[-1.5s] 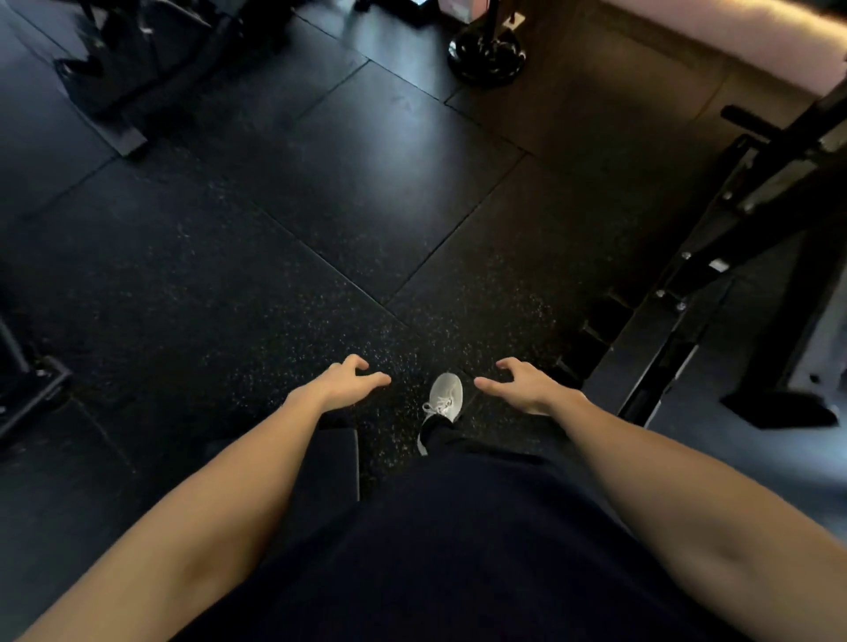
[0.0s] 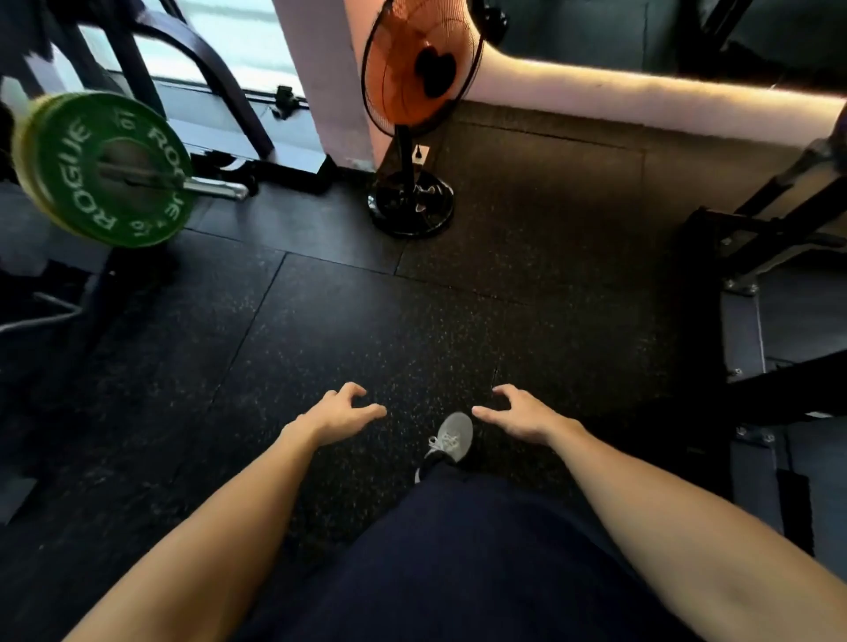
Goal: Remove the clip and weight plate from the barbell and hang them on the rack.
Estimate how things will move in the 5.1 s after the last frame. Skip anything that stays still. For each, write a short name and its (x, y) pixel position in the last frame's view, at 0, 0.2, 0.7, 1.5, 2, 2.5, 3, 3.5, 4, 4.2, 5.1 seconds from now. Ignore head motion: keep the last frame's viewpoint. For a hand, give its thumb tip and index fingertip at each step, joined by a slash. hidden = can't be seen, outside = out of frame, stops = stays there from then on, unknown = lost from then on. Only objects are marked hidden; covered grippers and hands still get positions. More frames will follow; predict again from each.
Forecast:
left hand: (388, 405)/(364, 395) (392, 338)/(372, 330) (446, 242)/(444, 229) (555, 223)/(585, 219) (786, 144)/outside outside unknown
right hand: (471, 406)/(495, 390) (468, 346)/(494, 338) (506, 267)/(538, 290) (557, 281)/(589, 334) (760, 245)/outside unknown

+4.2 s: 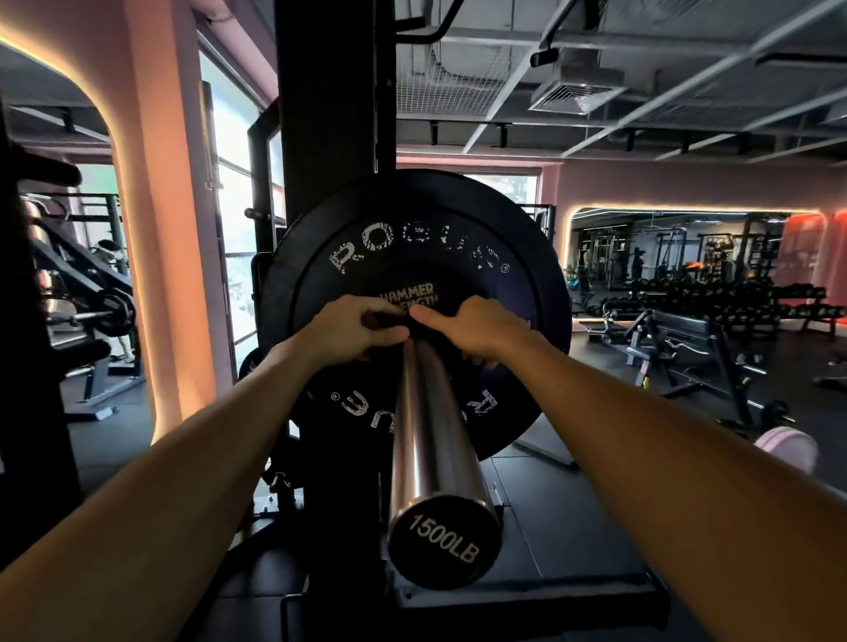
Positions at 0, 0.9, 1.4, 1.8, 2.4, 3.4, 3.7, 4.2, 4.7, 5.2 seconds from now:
black barbell collar clip: (425, 339) (431, 354) (439, 472) outside hidden outside (760, 460) (656, 509) (627, 567) (628, 571)
left hand: (408, 334)/(408, 314) (411, 337)/(404, 344) (412, 395)/(399, 404) (466, 605)/(420, 564) unknown
right hand: (412, 306)/(453, 341) (480, 349)/(453, 341) (503, 407)/(473, 391) (586, 628)/(533, 538) unknown

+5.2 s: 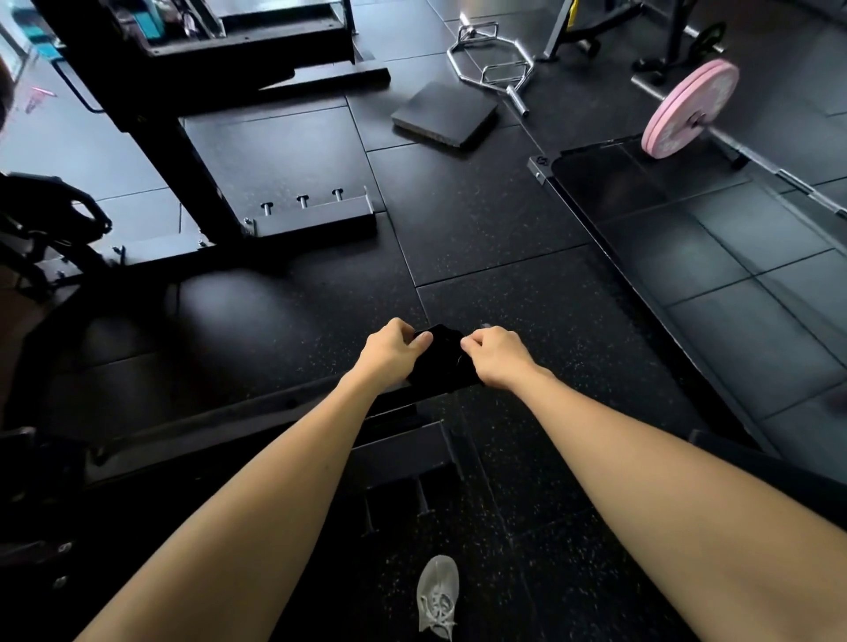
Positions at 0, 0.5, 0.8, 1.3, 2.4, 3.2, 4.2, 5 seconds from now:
left hand: (428, 332)/(411, 335) (419, 385)/(396, 338) outside/(356, 528) unknown
right hand: (469, 336)/(467, 346) (470, 390)/(495, 325) outside/(536, 507) unknown

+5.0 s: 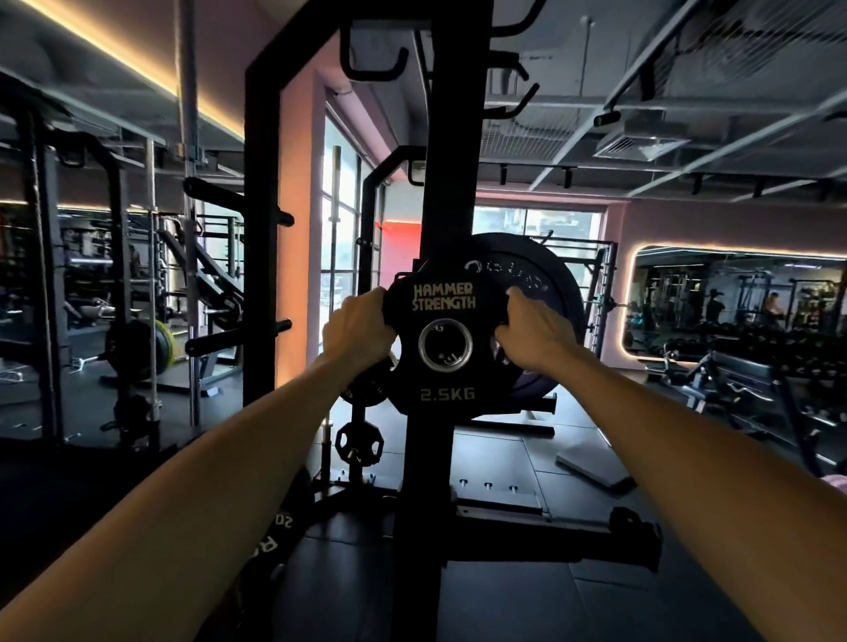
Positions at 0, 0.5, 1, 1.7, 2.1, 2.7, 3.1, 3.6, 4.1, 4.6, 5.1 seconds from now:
small black Hammer Strength 2.5 kg plate: (445, 344) (242, 332) (137, 317) (121, 262) (124, 189) (168, 184) (209, 189) (241, 204) stops
left hand: (384, 321)/(387, 309) (180, 304)/(189, 289) (93, 295)/(99, 281) (88, 237)/(90, 226) (89, 168)/(92, 159) (139, 171)/(142, 159) (183, 177)/(185, 165) (222, 191)/(216, 179) (232, 198)/(226, 183) (220, 243)/(222, 234) (204, 259)/(204, 240)
right hand: (500, 324)/(505, 304) (298, 311)/(313, 298) (188, 302)/(197, 293) (162, 248)/(174, 242) (168, 179)/(174, 171) (206, 178)/(207, 177) (239, 184)/(241, 181) (266, 196)/(274, 190) (273, 201)/(283, 194) (258, 244)/(280, 243) (245, 265)/(273, 249)

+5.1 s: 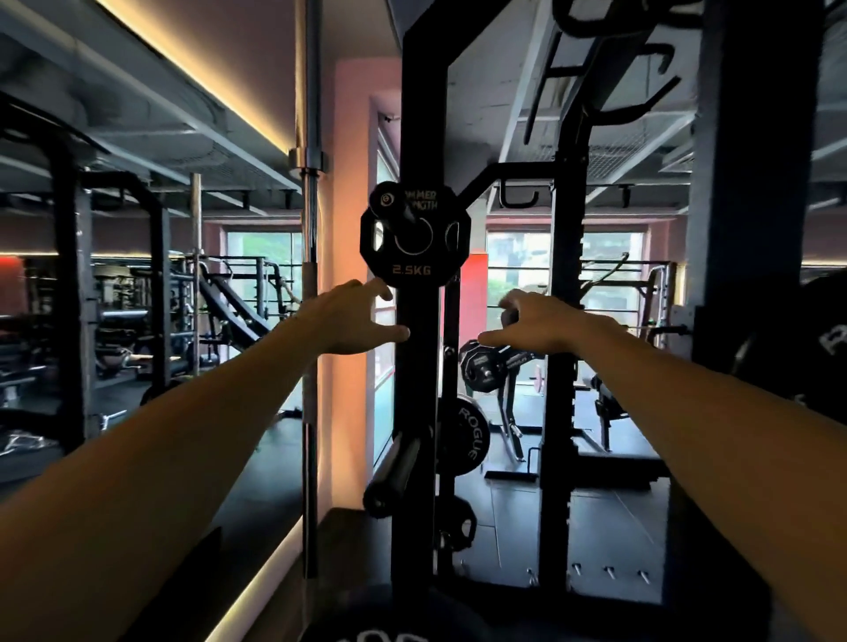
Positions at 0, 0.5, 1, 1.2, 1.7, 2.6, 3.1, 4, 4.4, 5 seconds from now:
large black Rogue 5 kg plate: (814, 364) (814, 364) (814, 364) (814, 364) (814, 364) (814, 364) (840, 417) outside outside outside
left hand: (409, 335)/(390, 296) (486, 396)/(440, 319) outside outside outside outside/(780, 333) outside/(738, 345) outside outside unknown
right hand: (478, 341)/(500, 306) (602, 411)/(612, 343) outside outside outside outside outside outside unknown

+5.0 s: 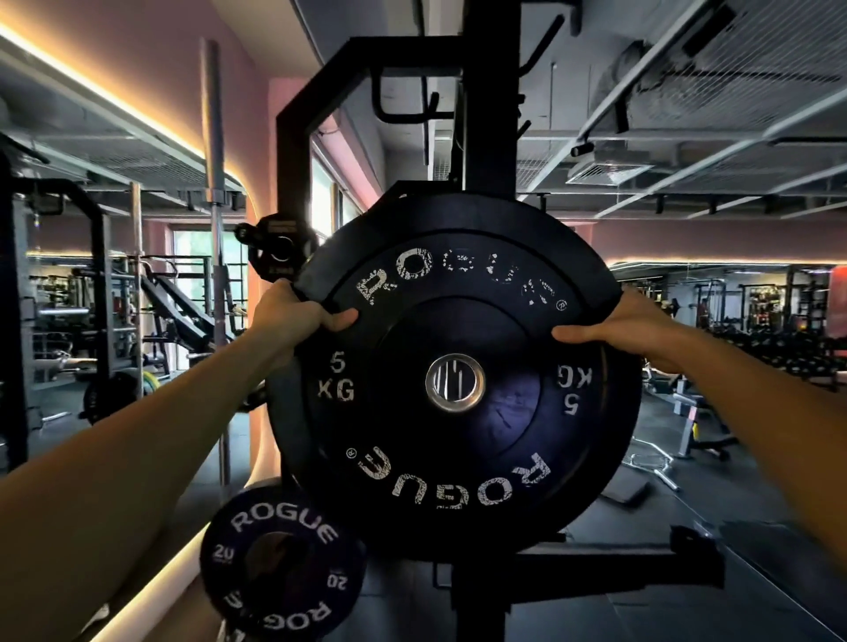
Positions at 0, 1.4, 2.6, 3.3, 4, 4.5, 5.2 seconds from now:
large black Rogue 5 kg plate: (454, 381) (239, 391) (275, 387) (287, 381) stops
left hand: (354, 319)/(329, 297) (181, 351)/(176, 339) (231, 359)/(218, 349) (245, 354)/(226, 345) (245, 346)/(239, 329) (244, 348)/(234, 330) (352, 385)/(337, 359)
right hand: (551, 337)/(558, 306) (295, 362)/(310, 348) (314, 366)/(339, 350) (324, 362)/(361, 346) (328, 360)/(348, 334) (331, 361)/(354, 329) (454, 403)/(471, 353)

